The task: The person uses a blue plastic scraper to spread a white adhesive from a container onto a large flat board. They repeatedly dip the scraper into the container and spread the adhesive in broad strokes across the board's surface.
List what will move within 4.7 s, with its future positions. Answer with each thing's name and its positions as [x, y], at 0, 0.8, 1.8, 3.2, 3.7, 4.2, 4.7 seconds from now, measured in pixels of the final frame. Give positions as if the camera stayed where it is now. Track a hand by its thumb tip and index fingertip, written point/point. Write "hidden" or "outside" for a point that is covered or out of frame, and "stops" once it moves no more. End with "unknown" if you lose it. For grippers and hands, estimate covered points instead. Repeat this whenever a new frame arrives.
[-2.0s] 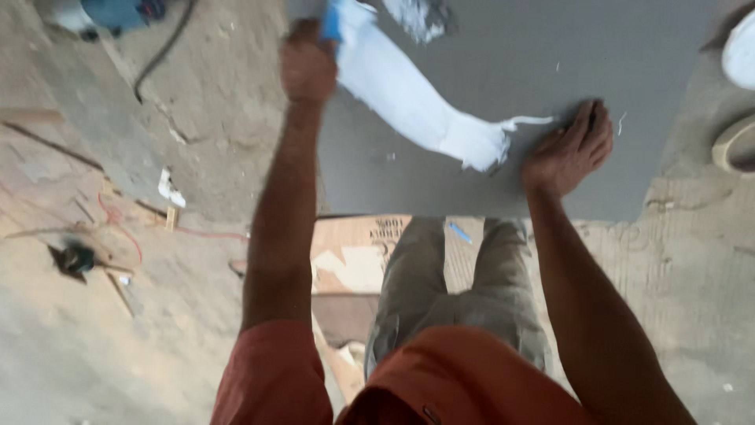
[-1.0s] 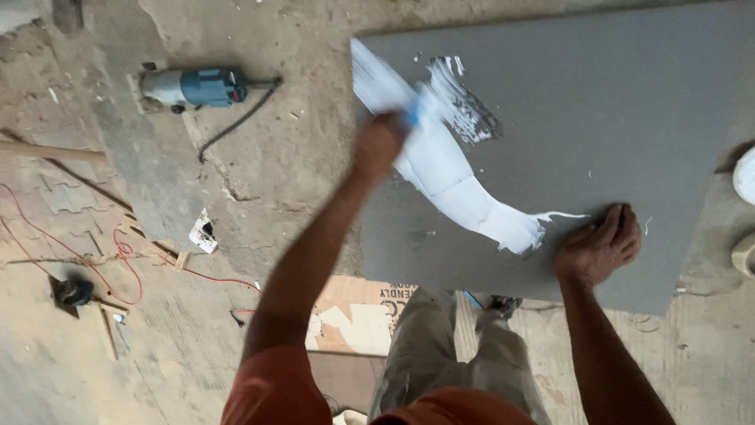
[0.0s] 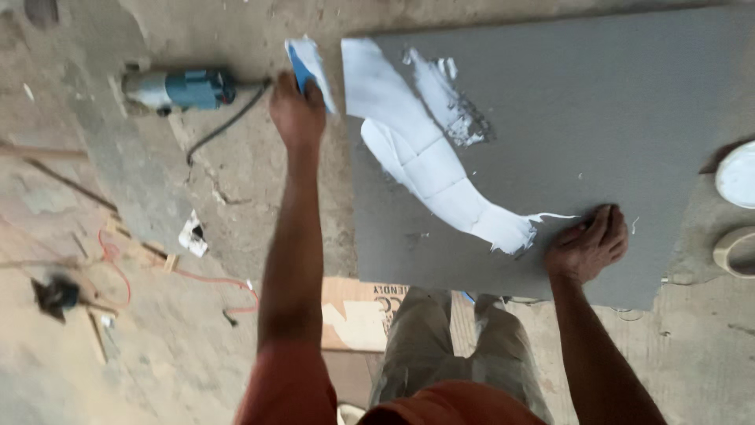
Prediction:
blue plastic scraper: [307, 71] [350, 180] [361, 164] [343, 269] [348, 297] [344, 291] [363, 296]
left hand: [325, 80]/[312, 77] [351, 189]/[344, 189] [372, 173]/[354, 165] [353, 265]/[347, 270] [349, 289]/[344, 296] [347, 286]/[343, 294] [364, 290]/[356, 290]
right hand: [584, 223]/[606, 208] [588, 220]/[610, 204] [584, 214]/[607, 197] [587, 211]/[611, 193] [592, 213]/[614, 194] stops

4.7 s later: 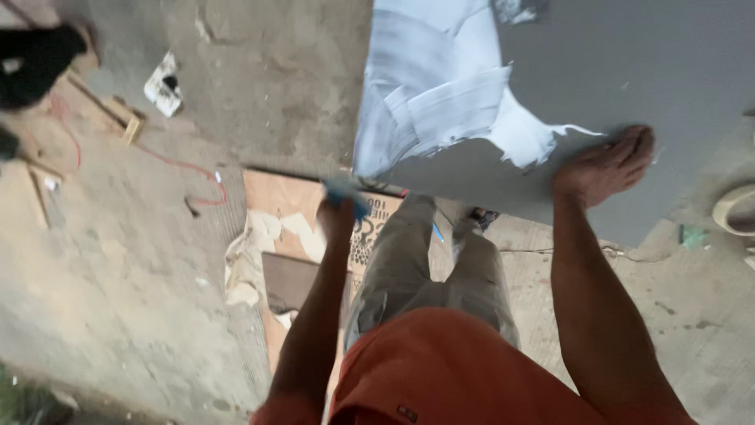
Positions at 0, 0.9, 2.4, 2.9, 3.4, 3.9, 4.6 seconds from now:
blue plastic scraper: [346, 198] [388, 100] outside outside outside outside outside
left hand: [348, 191]/[339, 191] [387, 115]/[383, 106] outside outside outside outside outside
right hand: [614, 143]/[642, 127] [600, 146]/[628, 130] [656, 84]/[679, 64] [657, 87]/[693, 61] [652, 85]/[682, 63] [648, 84]/[672, 64] [625, 88]/[644, 74]

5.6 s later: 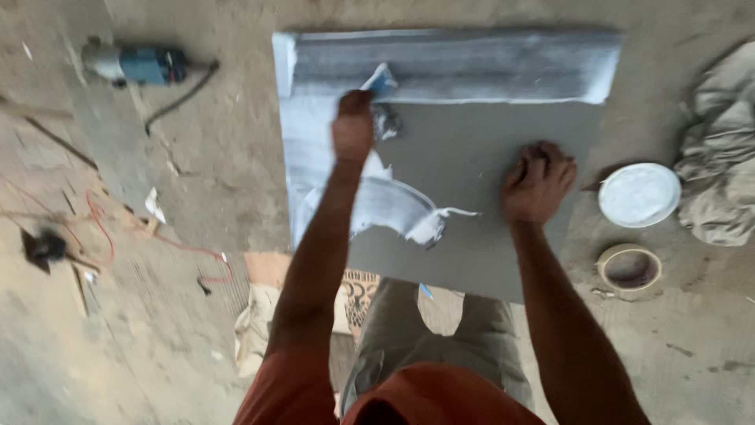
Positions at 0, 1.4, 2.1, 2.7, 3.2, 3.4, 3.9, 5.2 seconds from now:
blue plastic scraper: [380, 81] [537, 37] [295, 86] [356, 91] [631, 142] [583, 105] [291, 109] [622, 149]
large flat gray board: [434, 156] [434, 156] [434, 156] [434, 156] [443, 143] [442, 140] [431, 174] [431, 174]
left hand: [374, 104]/[372, 86] [533, 70]/[532, 55] [297, 98]/[296, 96] [357, 103]/[356, 104] [616, 147]/[614, 135] [564, 123]/[558, 121] [291, 111]/[286, 116] [611, 156]/[598, 151]
right hand: [522, 163]/[531, 153] [512, 167]/[524, 151] [518, 156]/[525, 145] [501, 174]/[502, 169] [468, 188]/[475, 184] [476, 184]/[480, 177] [532, 212]/[577, 194] [513, 216]/[553, 199]

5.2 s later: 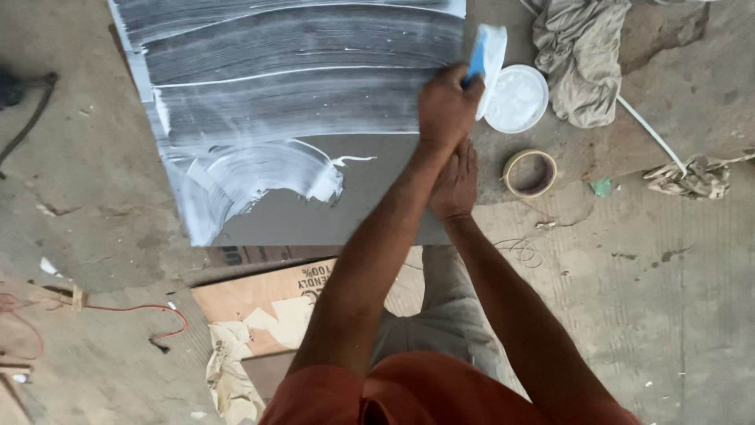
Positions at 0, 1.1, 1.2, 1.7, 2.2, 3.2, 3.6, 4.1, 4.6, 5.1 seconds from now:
blue plastic scraper: [485, 61] [212, 170] [219, 174] [254, 202] [216, 206] [231, 240] [381, 222] [413, 219] [448, 215] [197, 224]
left hand: [478, 71]/[466, 71] [212, 184]/[208, 181] [222, 192]/[219, 188] [246, 214]/[244, 210] [208, 209]/[210, 213] [225, 253]/[224, 251] [383, 247]/[381, 243] [234, 219]/[235, 220] [445, 243]/[443, 237] [209, 223]/[210, 222]
right hand: [421, 164]/[450, 135] [459, 160]/[481, 136] [454, 160]/[477, 131] [457, 163]/[476, 127] [460, 159]/[481, 127] [447, 165]/[460, 121] [447, 165]/[461, 122] [444, 158]/[457, 115] [431, 159]/[447, 115] [446, 146]/[446, 122]

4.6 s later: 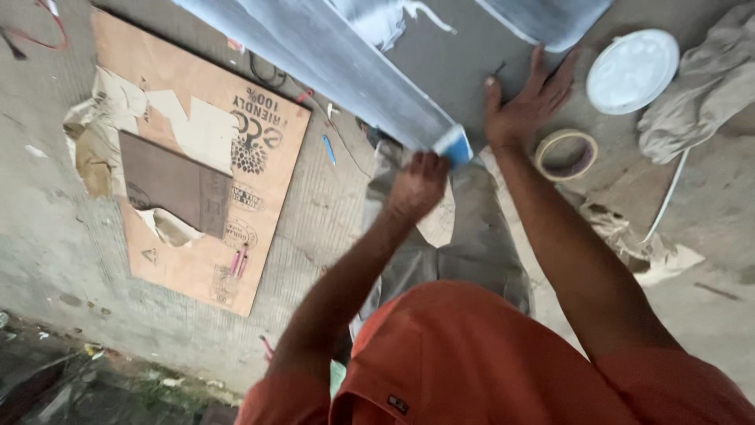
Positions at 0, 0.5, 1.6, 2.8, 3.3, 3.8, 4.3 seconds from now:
blue plastic scraper: [453, 145] outside outside [501, 40] outside [389, 17] [467, 107]
left hand: [431, 167]/[433, 161] outside outside [482, 76]/[488, 62] [425, 2]/[424, 2] [383, 23]/[379, 29] [458, 133]/[463, 114]
right hand: [490, 79]/[545, 48] [520, 78]/[539, 53] [501, 85]/[553, 58] [483, 121]/[508, 90] [481, 114]/[505, 89] [489, 116]/[514, 92] [512, 89]/[521, 92]

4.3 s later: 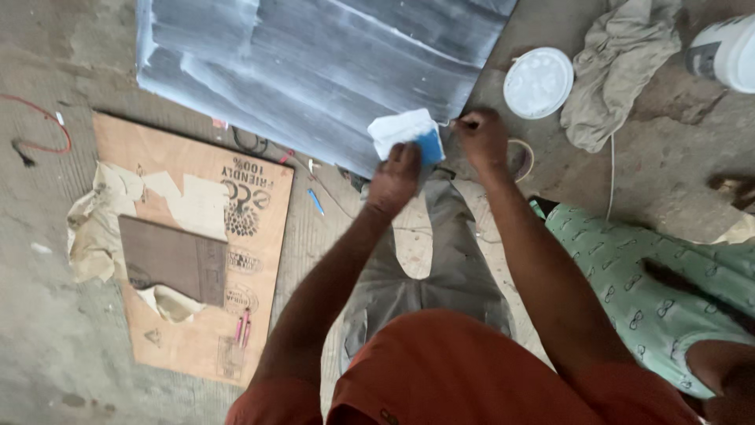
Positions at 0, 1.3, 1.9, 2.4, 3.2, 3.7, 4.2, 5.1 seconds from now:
blue plastic scraper: [415, 141] outside outside outside outside outside [261, 132] [263, 141]
large flat gray board: [324, 41] [324, 41] [324, 41] [324, 41] [324, 41] [324, 41] [331, 21] [338, 11]
left hand: [412, 164]/[413, 147] outside outside [368, 15]/[365, 5] unknown
right hand: [450, 119]/[459, 120] [475, 133]/[484, 127] [463, 131]/[469, 127] [452, 130]/[463, 120] [448, 124]/[465, 101] [464, 121]/[476, 99] [462, 114]/[480, 93] [454, 106]/[487, 85]

